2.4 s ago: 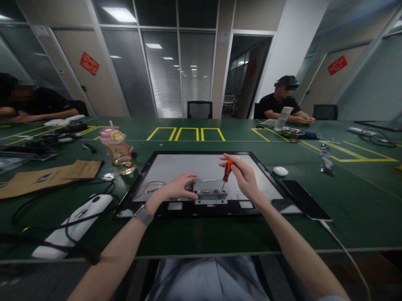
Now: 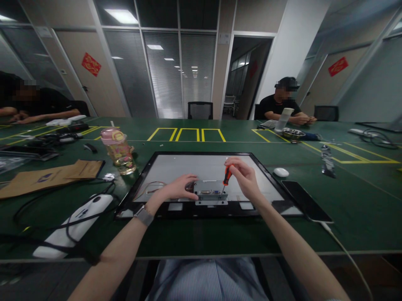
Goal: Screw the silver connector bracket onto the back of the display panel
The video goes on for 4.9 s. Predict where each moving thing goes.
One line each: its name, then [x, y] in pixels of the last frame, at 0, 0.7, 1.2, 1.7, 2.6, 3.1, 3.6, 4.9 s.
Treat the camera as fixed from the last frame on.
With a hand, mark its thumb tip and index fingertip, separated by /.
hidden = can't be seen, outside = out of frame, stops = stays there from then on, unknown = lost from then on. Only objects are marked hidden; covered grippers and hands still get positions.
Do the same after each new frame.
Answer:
right hand: [231, 167]/[226, 166] [233, 165]/[227, 169] [232, 167]/[229, 171] [230, 169]/[225, 167] [233, 164]/[226, 164] [234, 164]/[226, 164] [229, 175]/[220, 164] [227, 169]/[224, 162]

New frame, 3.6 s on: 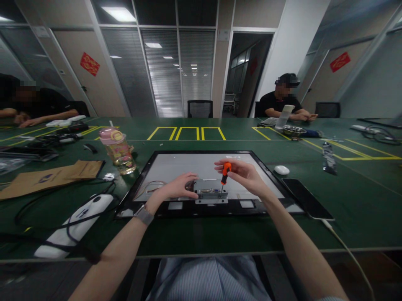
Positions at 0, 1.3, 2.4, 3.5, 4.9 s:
right hand: [229, 174]/[220, 163] [226, 167]/[223, 160] [231, 166]/[225, 155] [231, 167]/[223, 157] [230, 165]/[223, 161]

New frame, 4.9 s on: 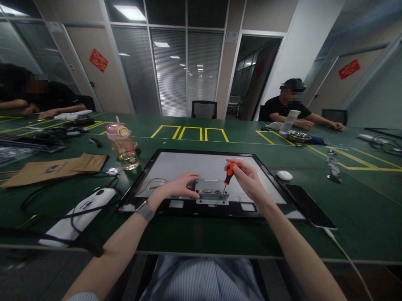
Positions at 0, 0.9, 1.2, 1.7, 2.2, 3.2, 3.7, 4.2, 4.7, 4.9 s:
right hand: [234, 167]/[227, 162] [235, 166]/[226, 161] [232, 169]/[225, 162] [227, 172]/[227, 166] [229, 170]/[227, 162] [229, 169]/[229, 165] [235, 165]/[230, 162] [234, 167]/[225, 161] [230, 169]/[228, 164] [235, 168]/[227, 160]

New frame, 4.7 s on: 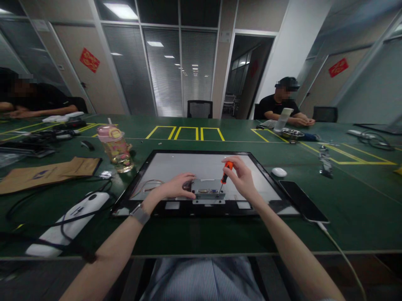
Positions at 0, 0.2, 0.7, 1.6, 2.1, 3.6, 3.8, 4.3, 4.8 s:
orange and black screwdriver: [225, 176] [224, 175] [222, 175] [218, 176] [215, 179] [207, 181] [204, 175] [209, 178] [208, 181]
right hand: [225, 168]/[222, 164] [229, 167]/[222, 159] [226, 172]/[220, 160] [220, 168]/[224, 164] [217, 173]/[222, 167] [212, 174]/[206, 175] [211, 167]/[203, 166] [216, 169]/[210, 168] [215, 173]/[210, 172]

